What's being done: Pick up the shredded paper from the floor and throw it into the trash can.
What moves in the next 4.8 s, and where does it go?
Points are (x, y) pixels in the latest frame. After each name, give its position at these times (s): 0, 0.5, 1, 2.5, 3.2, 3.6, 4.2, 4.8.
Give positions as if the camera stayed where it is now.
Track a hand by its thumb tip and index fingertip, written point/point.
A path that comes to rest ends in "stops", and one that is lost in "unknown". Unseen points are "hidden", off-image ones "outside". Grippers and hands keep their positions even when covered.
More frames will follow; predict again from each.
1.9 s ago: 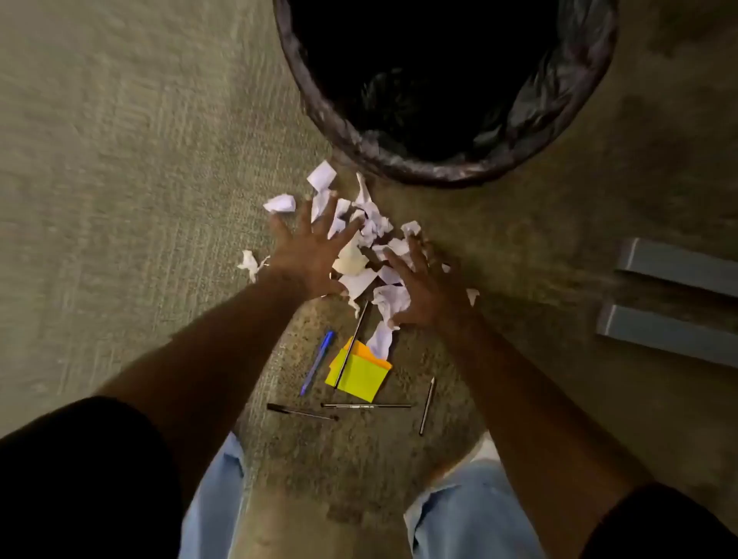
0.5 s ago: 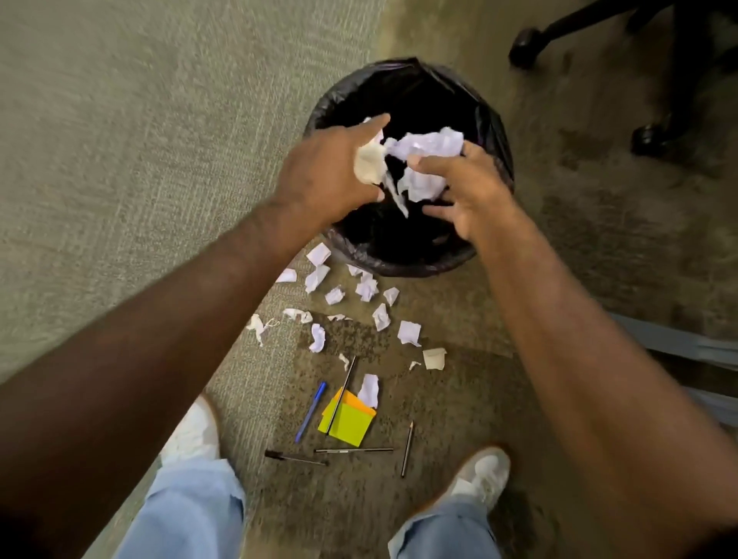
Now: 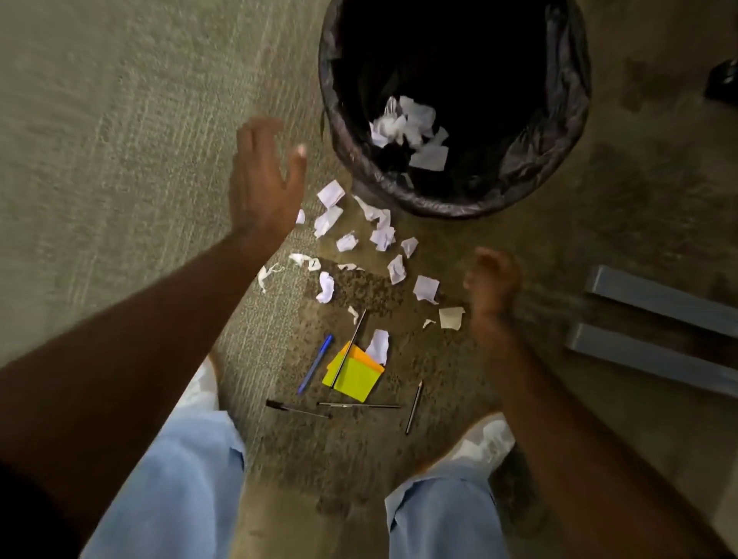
handful of shredded paper: (363, 236) (372, 233) (356, 264) (327, 260) (433, 107) (413, 137) stops
small paper scraps: hidden hidden hidden (319, 279) (319, 279) (319, 279) (330, 277) (309, 291)
left hand: (302, 145)/(283, 124) (369, 237)/(366, 206) (319, 289)/(300, 245) (301, 250)/(287, 242) outside (302, 227)/(293, 216) (308, 291)/(341, 259) (288, 310)/(318, 286)
right hand: (477, 265)/(475, 251) (396, 227)/(417, 208) (461, 314)/(464, 304) (363, 264)/(364, 261) (503, 36)/(508, 47) (490, 239)/(476, 229) (369, 303)/(353, 270) (427, 335)/(411, 326)

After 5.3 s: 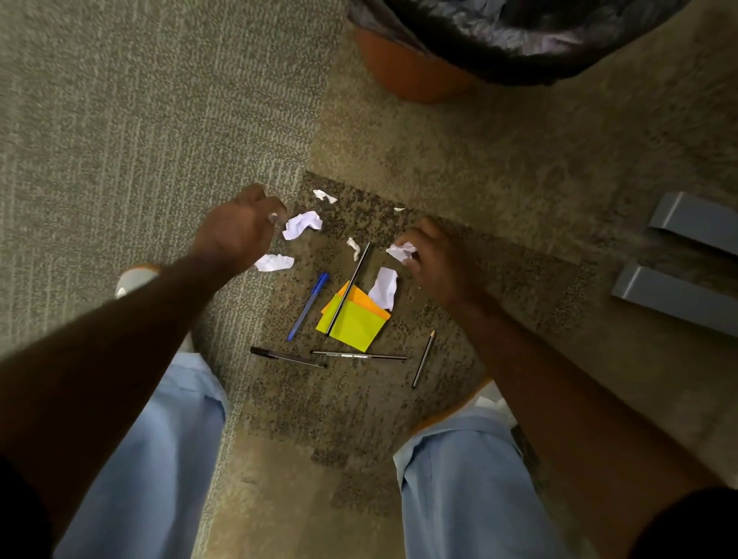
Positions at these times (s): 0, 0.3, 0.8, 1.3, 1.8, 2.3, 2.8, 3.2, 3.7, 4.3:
small paper scraps: (277, 221) (265, 235) (297, 236) (303, 229) (250, 219) (284, 263) (277, 268) (223, 251) (246, 262) (308, 237)
small paper scraps: (401, 251) (383, 246) (287, 192) (310, 179) (398, 203) (378, 211) (396, 253) (409, 282) (394, 293) (426, 284)
left hand: (267, 217)/(279, 216) (293, 249)/(262, 242) (295, 224)/(283, 226) (312, 240)/(288, 226) (242, 223)/(250, 221) (286, 270)/(275, 245) (278, 271)/(272, 259) (206, 254)/(201, 241) (240, 262)/(233, 259) (309, 237)/(305, 228)
right hand: (412, 264)/(402, 250) (402, 242)/(389, 238) (340, 195)/(323, 188) (360, 186)/(351, 180) (399, 220)/(412, 212) (390, 216)/(395, 216) (358, 237)/(349, 225) (412, 280)/(405, 279) (386, 293)/(392, 286) (422, 285)/(428, 274)

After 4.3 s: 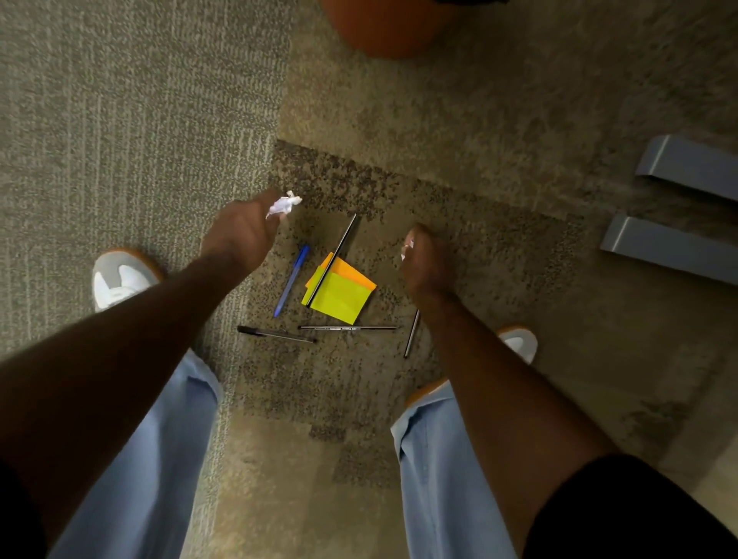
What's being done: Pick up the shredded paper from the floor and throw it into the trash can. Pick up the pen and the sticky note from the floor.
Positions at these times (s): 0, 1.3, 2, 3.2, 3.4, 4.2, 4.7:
long striped pencil: (332, 259) (332, 259) (332, 259) (321, 255) (306, 249) (278, 275) (255, 243)
long striped pencil: (347, 327) (347, 327) (347, 327) (346, 336) (364, 334) (293, 272) (269, 246)
short striped pencil: (412, 332) (412, 332) (412, 332) (367, 327) (393, 335) (345, 266) (269, 258)
small paper scraps: (283, 205) outside stops
small paper scraps: (407, 246) outside stops
right hand: (407, 251)/(412, 239) outside (442, 289)/(444, 263) (384, 324)/(376, 307) (395, 343)/(398, 332) (337, 259)/(346, 270) (276, 298)/(271, 284)

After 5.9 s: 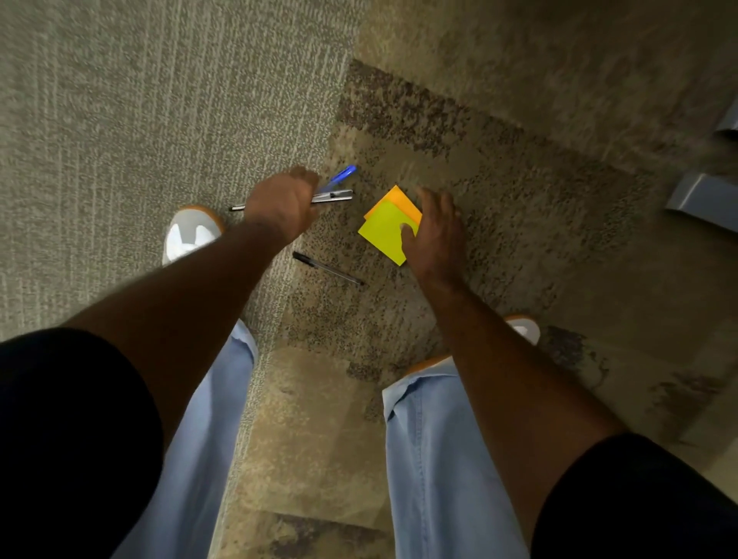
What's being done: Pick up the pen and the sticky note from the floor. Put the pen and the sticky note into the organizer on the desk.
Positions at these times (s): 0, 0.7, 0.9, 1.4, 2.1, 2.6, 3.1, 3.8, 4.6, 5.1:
blue pen: (329, 183) (344, 248) (343, 264) (335, 279) (320, 243) (280, 151) hidden hidden hidden hidden
black-capped clear pen: (327, 269) (327, 269) (327, 269) (338, 277) (332, 225) (388, 97) hidden hidden hidden hidden
long striped pencil: (314, 197) (309, 243) (318, 254) (325, 265) (311, 237) (349, 115) hidden hidden hidden hidden
long striped pencil: (316, 201) (314, 244) (321, 256) (327, 267) (316, 237) (385, 62) hidden hidden hidden hidden
short striped pencil: (319, 196) hidden hidden hidden hidden (324, 147) hidden hidden hidden hidden
yellow and orange sticky notes: (391, 225) (391, 225) (390, 224) (392, 226) (397, 230) (490, 220) hidden hidden hidden hidden
left hand: (319, 203)/(307, 189) (312, 248)/(311, 240) (317, 254)/(319, 242) (311, 263)/(318, 253) (313, 247)/(304, 241) (348, 177)/(349, 209) unknown
right hand: (405, 226)/(423, 193) (405, 231)/(407, 201) (402, 240)/(418, 209) (396, 245)/(429, 211) (410, 249)/(421, 227) (484, 275)/(559, 216) unknown

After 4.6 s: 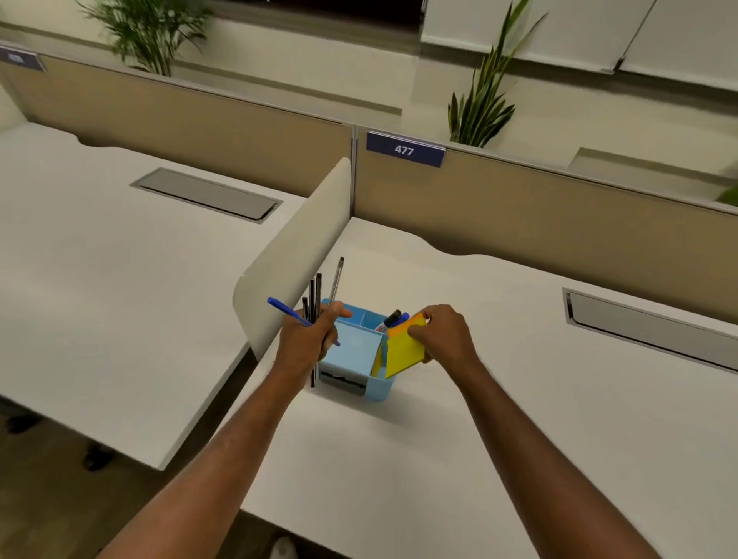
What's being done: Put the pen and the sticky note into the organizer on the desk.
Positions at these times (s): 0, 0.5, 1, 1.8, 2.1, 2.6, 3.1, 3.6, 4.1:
blue pen: (297, 317) (277, 294) (280, 287) (284, 280) (300, 279) (323, 261) (349, 286) (344, 290) (346, 295)
black-capped clear pen: (336, 286) (320, 274) (321, 266) (329, 278) (319, 273) (342, 249) (362, 270) (361, 278) (357, 282)
long striped pencil: (317, 317) (295, 296) (300, 289) (299, 290) (309, 286) (318, 289) (274, 259) (311, 264) (313, 281)
long striped pencil: (311, 319) (291, 297) (295, 290) (296, 291) (307, 285) (316, 286) (270, 256) (309, 264) (312, 283)
short striped pencil: (307, 319) (285, 306) (288, 299) (290, 300) (284, 289) (274, 271) (264, 255) hidden hidden
yellow and orange sticky notes: (405, 346) (380, 347) (376, 358) stops
left hand: (339, 302)/(349, 314) (316, 288)/(323, 312) (317, 281)/(319, 310) (313, 267)/(325, 301) (332, 286)/(324, 297) (339, 301)/(332, 298) (273, 242)/(282, 258) (317, 263)/(319, 276) (321, 277)/(321, 290)
right hand: (416, 334)/(413, 329) (389, 321)/(400, 324) (391, 341)/(396, 340) (340, 286)/(342, 278) (313, 285)/(312, 275) (325, 257)/(328, 254) (351, 278)/(357, 278) (343, 286)/(348, 290) (344, 292)/(351, 295)

